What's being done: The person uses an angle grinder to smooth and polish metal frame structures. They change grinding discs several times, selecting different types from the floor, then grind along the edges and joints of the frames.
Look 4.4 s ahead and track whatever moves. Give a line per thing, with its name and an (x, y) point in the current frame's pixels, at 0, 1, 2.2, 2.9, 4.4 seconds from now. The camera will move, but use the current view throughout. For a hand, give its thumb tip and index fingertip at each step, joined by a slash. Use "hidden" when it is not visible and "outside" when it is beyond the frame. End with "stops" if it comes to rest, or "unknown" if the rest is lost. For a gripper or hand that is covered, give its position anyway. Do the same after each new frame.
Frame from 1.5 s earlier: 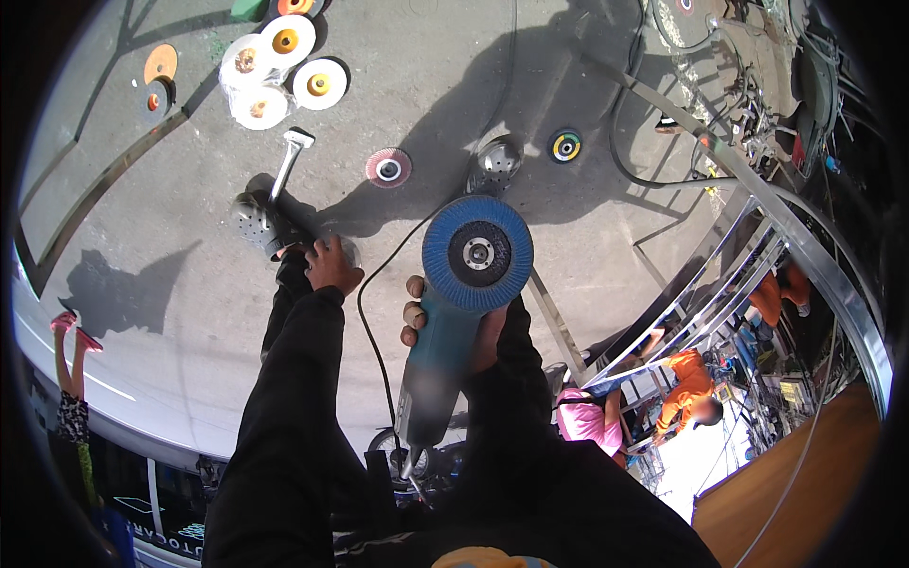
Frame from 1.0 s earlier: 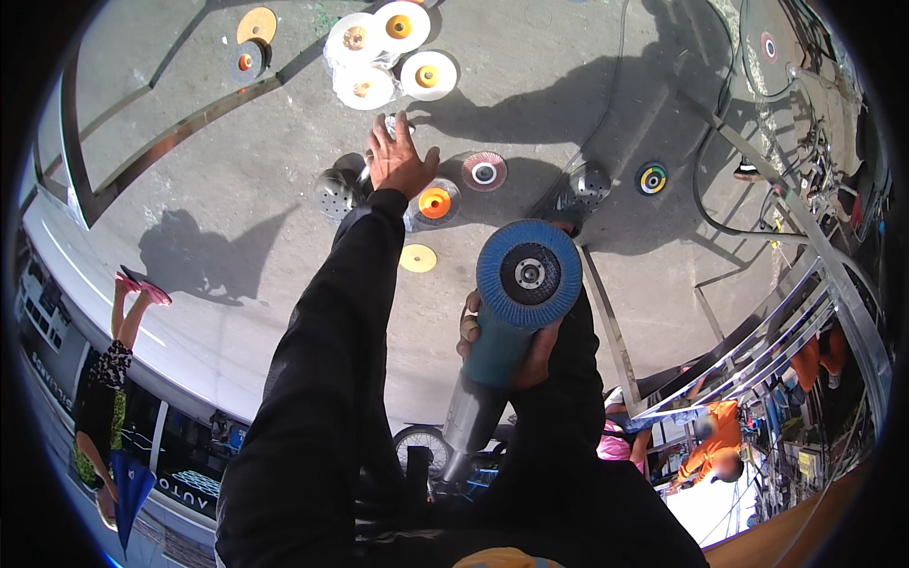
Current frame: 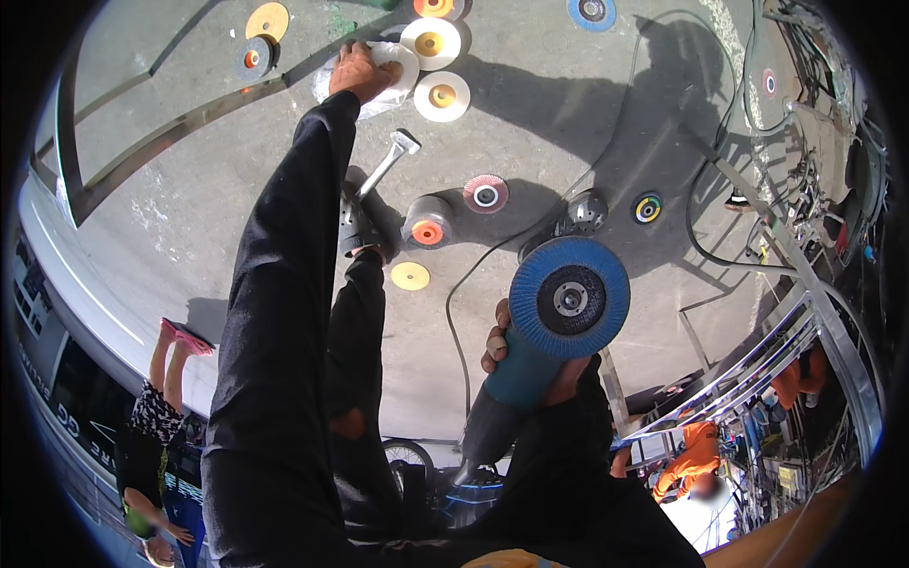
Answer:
teal angle grinder with blue flap disc: (528, 366) (546, 363) (576, 368) (621, 361) (674, 351)
stack of grey discs with orange centre: (428, 224) (428, 224) (428, 224) (428, 224) (283, 37)
white disc in clear plastic wrap: (341, 82) (281, 142) stops
white polishing disc with yellow centre: (391, 70) (333, 142) stops
white polishing disc with yellow centre: (442, 97) (442, 97) (467, 113) (337, 76) (343, 59)
dark grey abrasive disc: hidden (396, 55) (377, 67) stops
left hand: (394, 72)/(360, 55) (380, 75)/(390, 51) (450, 131)/(470, 92) (338, 100)/(329, 50) (262, 33)/(266, 40)
right hand: (595, 327)/(509, 302) (624, 332)/(527, 297) (640, 338)/(557, 303) (687, 333)/(630, 293) (731, 348)/(711, 294)

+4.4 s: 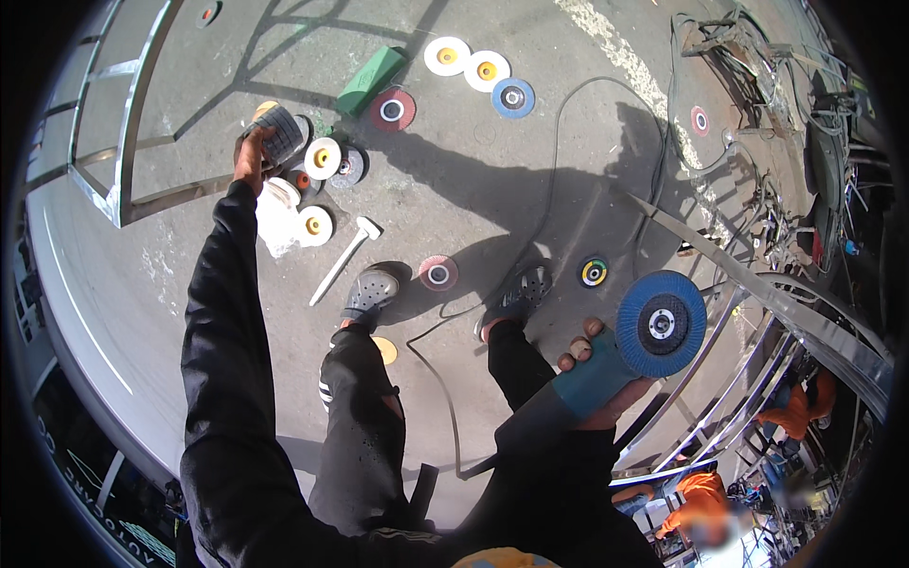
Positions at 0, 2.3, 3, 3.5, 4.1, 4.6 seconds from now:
teal angle grinder with blue flap disc: (596, 376) (560, 511) (605, 510) (619, 507) stops
stack of grey discs with orange centre: (278, 135) (295, 102) stops
blue flap disc: (513, 98) (352, 178) (299, 73) (258, 37) (385, 22) (385, 22)
white polishing disc with yellow centre: (487, 70) (344, 201) (316, 91) (279, 42) (345, 42) (345, 42)
white polishing disc with yellow centre: (447, 55) (363, 169) (290, 63) (243, 38) (303, 53) (303, 53)
left hand: (264, 128)/(268, 134) (343, 172)/(351, 172) (296, 84)/(297, 68) (250, 42)/(260, 34) (287, 97)/(281, 93) (351, 169)/(350, 156)
right hand: (663, 364)/(623, 315) (559, 561)/(596, 540) (595, 536)/(629, 495) (623, 517)/(649, 467) (627, 510)/(648, 456) (615, 513)/(637, 461)

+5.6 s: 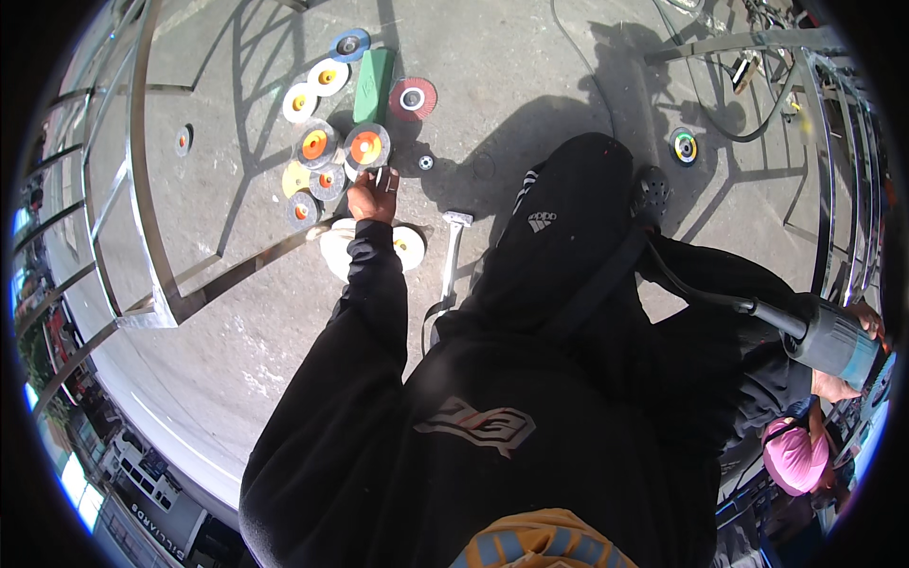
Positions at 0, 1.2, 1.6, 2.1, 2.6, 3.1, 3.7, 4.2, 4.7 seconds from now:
teal angle grinder with blue flap disc: (838, 345) (785, 203) (787, 216) (789, 220) (788, 220) (791, 222) (794, 222) stops
right hand: (847, 372)/(847, 303) (850, 208)/(831, 144) (850, 229)/(836, 160) (852, 235)/(835, 162) (851, 232)/(836, 162) (850, 228)/(842, 165) (853, 229)/(846, 166) stops

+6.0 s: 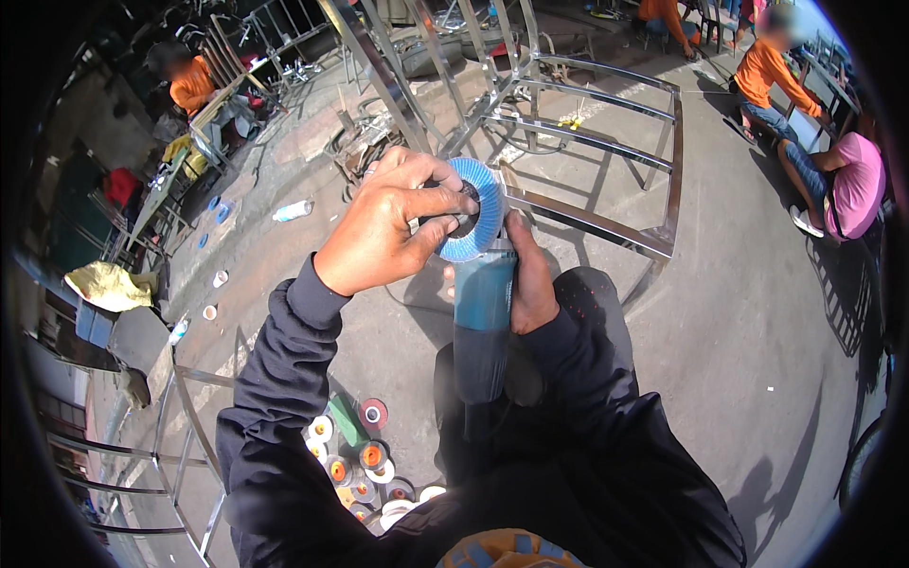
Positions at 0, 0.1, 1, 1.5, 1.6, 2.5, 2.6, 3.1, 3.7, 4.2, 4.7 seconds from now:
teal angle grinder with blue flap disc: (483, 291) (483, 289) (490, 281) (462, 273) (458, 262) hidden hidden hidden hidden (161, 17) outside
metal lock nut: (459, 210) (456, 208) (448, 217) (370, 191) (343, 183) hidden hidden hidden hidden outside outside
left hand: (449, 227)/(458, 193) (451, 216)/(453, 177) (473, 248)/(450, 158) (445, 236)/(418, 192) (450, 225)/(426, 181) unknown
right hand: (516, 211)/(463, 218) (515, 211)/(465, 218) (500, 217)/(477, 206) (460, 234)/(455, 209) (463, 228)/(450, 207) unknown

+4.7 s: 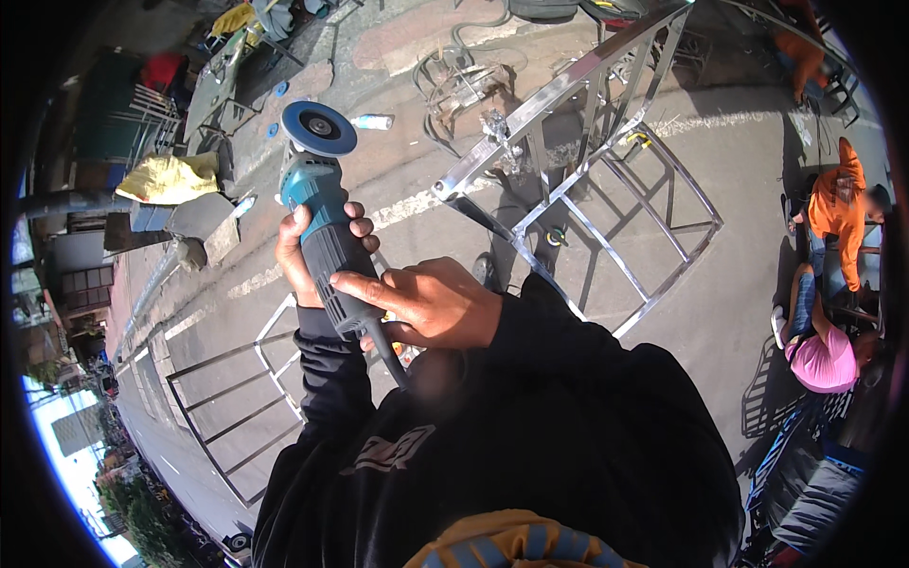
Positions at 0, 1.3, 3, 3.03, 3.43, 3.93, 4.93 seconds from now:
teal angle grinder with blue flap disc: (321, 213) (368, 226) (367, 237) (368, 236) (368, 223) (375, 220) (369, 228)
left hand: (301, 212)/(341, 192) (387, 266)/(339, 236) (379, 282)/(329, 243) (378, 281)/(329, 243) (381, 258)/(336, 229) (389, 254)/(344, 228) (369, 272)/(330, 232)
right hand: (375, 342)/(340, 279) (366, 250)/(361, 289) (363, 258)/(348, 292) (364, 258)/(349, 291) (369, 246)/(362, 273) (375, 248)/(367, 266) (368, 257)/(350, 271)

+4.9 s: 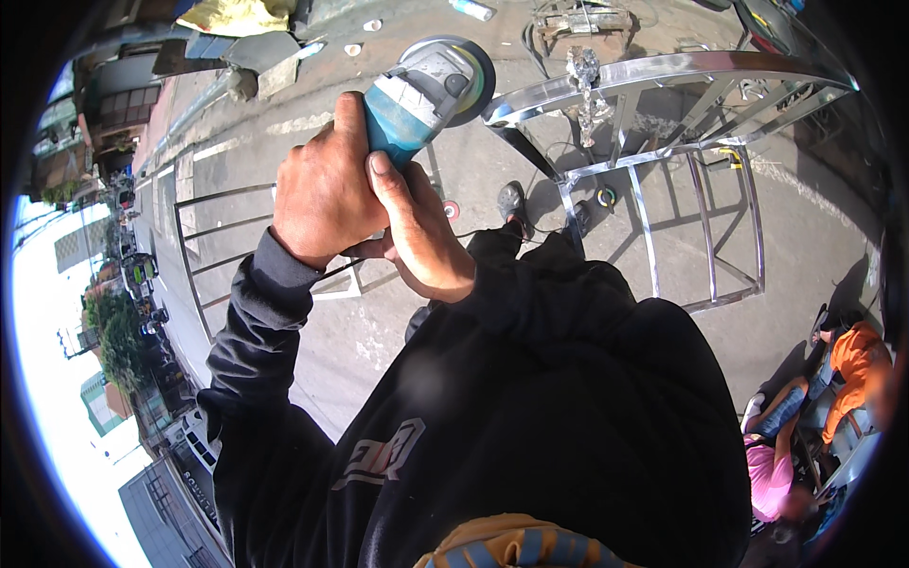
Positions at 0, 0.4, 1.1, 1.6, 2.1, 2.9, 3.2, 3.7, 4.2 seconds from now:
teal angle grinder with blue flap disc: (401, 119) (395, 118) (400, 112) (414, 93) (456, 62) (496, 59) (499, 58) (498, 53) (462, 29)
left hand: (383, 166)/(354, 111) (378, 168)/(351, 109) (375, 164)/(353, 103) (428, 134)/(391, 66) (441, 87)/(463, 19) (475, 77)/(508, 15) (477, 77)/(509, 16) (481, 76)/(509, 9) (462, 70)/(473, 4)
right hand: (382, 153)/(369, 155) (375, 154)/(360, 159) (374, 144)/(356, 151) (385, 134)/(403, 120) (409, 76)/(441, 68) (446, 63)/(478, 61) (445, 61)/(484, 59) (451, 62)/(487, 63) (410, 55)/(480, 62)

